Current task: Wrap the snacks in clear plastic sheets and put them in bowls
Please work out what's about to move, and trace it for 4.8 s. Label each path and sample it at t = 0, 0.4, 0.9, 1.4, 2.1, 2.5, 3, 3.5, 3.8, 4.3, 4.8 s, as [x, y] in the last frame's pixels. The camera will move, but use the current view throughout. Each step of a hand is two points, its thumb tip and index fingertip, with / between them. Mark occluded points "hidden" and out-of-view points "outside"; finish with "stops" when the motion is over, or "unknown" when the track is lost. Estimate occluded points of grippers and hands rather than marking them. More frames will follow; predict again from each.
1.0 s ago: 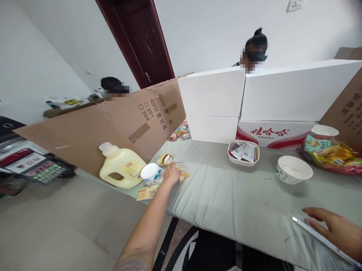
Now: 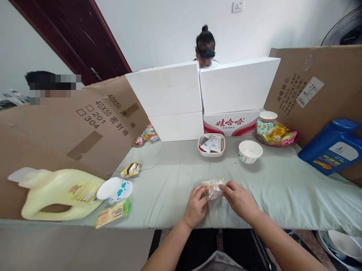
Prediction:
orange-yellow snack packet: [213, 188] [214, 188] [211, 189] [210, 192] [208, 193] [213, 192] [207, 189] [206, 139] stops
clear plastic sheet: [213, 190] [215, 190] [210, 191] [218, 193] [212, 187] [214, 195] [210, 193] [202, 189] [203, 193] [209, 197] [210, 194]
left hand: [206, 200]/[213, 198] [208, 199]/[209, 193] [201, 193]/[201, 194] [216, 222]/[217, 222] [192, 174]/[194, 170] [210, 197]/[213, 186] [208, 200]/[205, 191] [206, 135]/[202, 134] [221, 171]/[224, 167] [192, 200]/[196, 188] [193, 209]/[194, 207]
right hand: [225, 192]/[220, 187] [246, 192]/[242, 188] [223, 197]/[218, 193] [224, 213]/[222, 215] [216, 195]/[214, 188] [217, 218]/[216, 219] [220, 190]/[214, 181] [219, 191]/[213, 181] [220, 190]/[214, 180] [225, 196]/[222, 186] [227, 194]/[224, 186]

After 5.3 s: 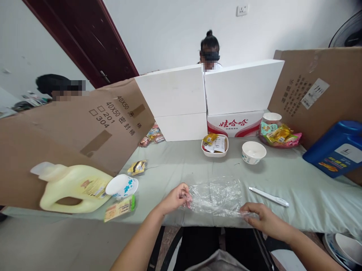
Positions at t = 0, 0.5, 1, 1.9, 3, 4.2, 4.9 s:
clear plastic sheet: [215, 198] [212, 195] [211, 192] [212, 192] [215, 192] [205, 193] [207, 194]
left hand: [192, 199]/[187, 194] [187, 188]/[188, 179] [187, 187]/[187, 178] [184, 188]/[190, 186] [220, 200]/[222, 185] [185, 193]/[184, 179] [186, 197]/[184, 183]
right hand: [244, 216]/[242, 218] [235, 189]/[233, 187] [236, 190]/[235, 187] [239, 189]/[234, 187] [243, 189]/[238, 180] [216, 194]/[216, 180] [227, 195]/[228, 181]

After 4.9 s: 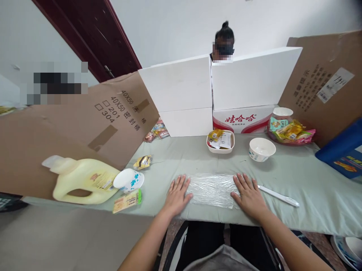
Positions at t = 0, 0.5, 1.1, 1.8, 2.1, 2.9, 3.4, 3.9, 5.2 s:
clear plastic sheet: [212, 190] [218, 191] [216, 182] [220, 179] [220, 180] [229, 207] [225, 198] [215, 185] [213, 184]
left hand: [190, 193]/[189, 179] [186, 205]/[193, 202] [189, 179]/[192, 175] [219, 191]/[215, 176] [216, 193]/[213, 176] [225, 198]/[227, 189] [223, 209]/[230, 203] [217, 202]/[221, 190] [219, 199]/[222, 197]
right hand: [232, 192]/[234, 178] [247, 212]/[242, 205] [243, 178]/[242, 180] [220, 192]/[219, 176] [229, 188]/[228, 174] [255, 237]/[245, 234] [242, 224]/[231, 220] [214, 176]/[214, 172] [214, 176]/[212, 167]

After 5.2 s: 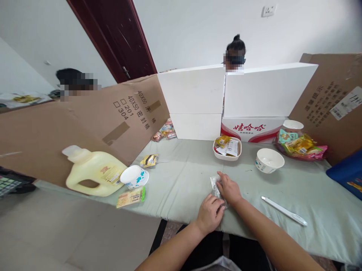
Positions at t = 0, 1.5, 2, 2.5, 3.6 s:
clear plastic sheet: [217, 190] [224, 194] [221, 191] [224, 191] [219, 190]
left hand: [223, 206]/[226, 205] [221, 191]/[222, 188] [225, 214]/[224, 208] [217, 187]/[218, 189] [210, 178]/[209, 174]
right hand: [219, 182]/[218, 173] [233, 194]/[228, 194] [229, 215]/[225, 203] [230, 192]/[229, 196] [214, 203]/[217, 183]

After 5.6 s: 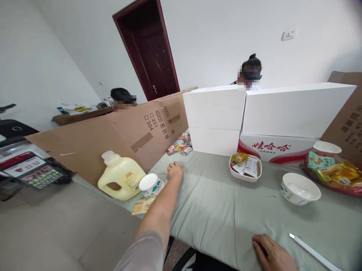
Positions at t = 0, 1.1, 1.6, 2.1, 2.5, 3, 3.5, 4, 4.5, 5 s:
yellow and dark-striped snack packet: hidden [250, 220] [249, 221] [255, 226] [241, 222] [242, 226] [242, 226] [237, 224] [238, 212] [254, 167]
clear plastic sheet: hidden [249, 218] [250, 220] [255, 225] [249, 222] [246, 223] [245, 222] [242, 218] [239, 231] [248, 232]
left hand: [184, 170]/[179, 165] [240, 228]/[247, 222] [241, 229]/[243, 219] [242, 228]/[244, 229] [213, 213]/[210, 211] [232, 222]/[234, 216] [223, 226]/[226, 229] [228, 230]/[234, 218] [231, 262]/[225, 263] [229, 254]/[226, 254]
right hand: [255, 243]/[252, 244] [285, 236]/[284, 226] [261, 232]/[252, 223] [285, 246]/[288, 227] [291, 233]/[289, 230] [265, 235]/[260, 226] [269, 254]/[263, 256] [245, 228]/[237, 215] [241, 222]/[235, 202] [252, 175]/[256, 165]

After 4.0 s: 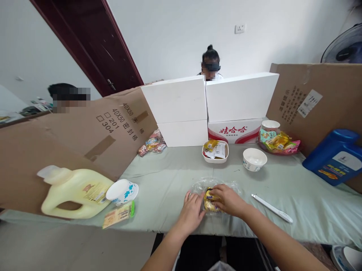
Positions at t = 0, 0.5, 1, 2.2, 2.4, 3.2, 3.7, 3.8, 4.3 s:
yellow and dark-striped snack packet: [210, 200] [211, 191] [221, 150] stops
clear plastic sheet: [214, 194] [213, 205] [220, 204] [215, 205] [216, 206] [220, 202] [214, 205] [218, 206] [221, 205]
left hand: [204, 208]/[208, 196] [208, 232]/[203, 235] [206, 226]/[204, 227] [195, 234]/[197, 232] [190, 229]/[191, 227] [203, 197]/[205, 193] [187, 196]/[191, 195] [196, 198]/[200, 195] [203, 202]/[207, 195]
right hand: [217, 201]/[210, 193] [214, 198]/[209, 183] [220, 157]/[223, 148] [237, 234]/[230, 223] [247, 231]/[243, 231] [235, 192]/[235, 194] [240, 195]/[240, 196] stops

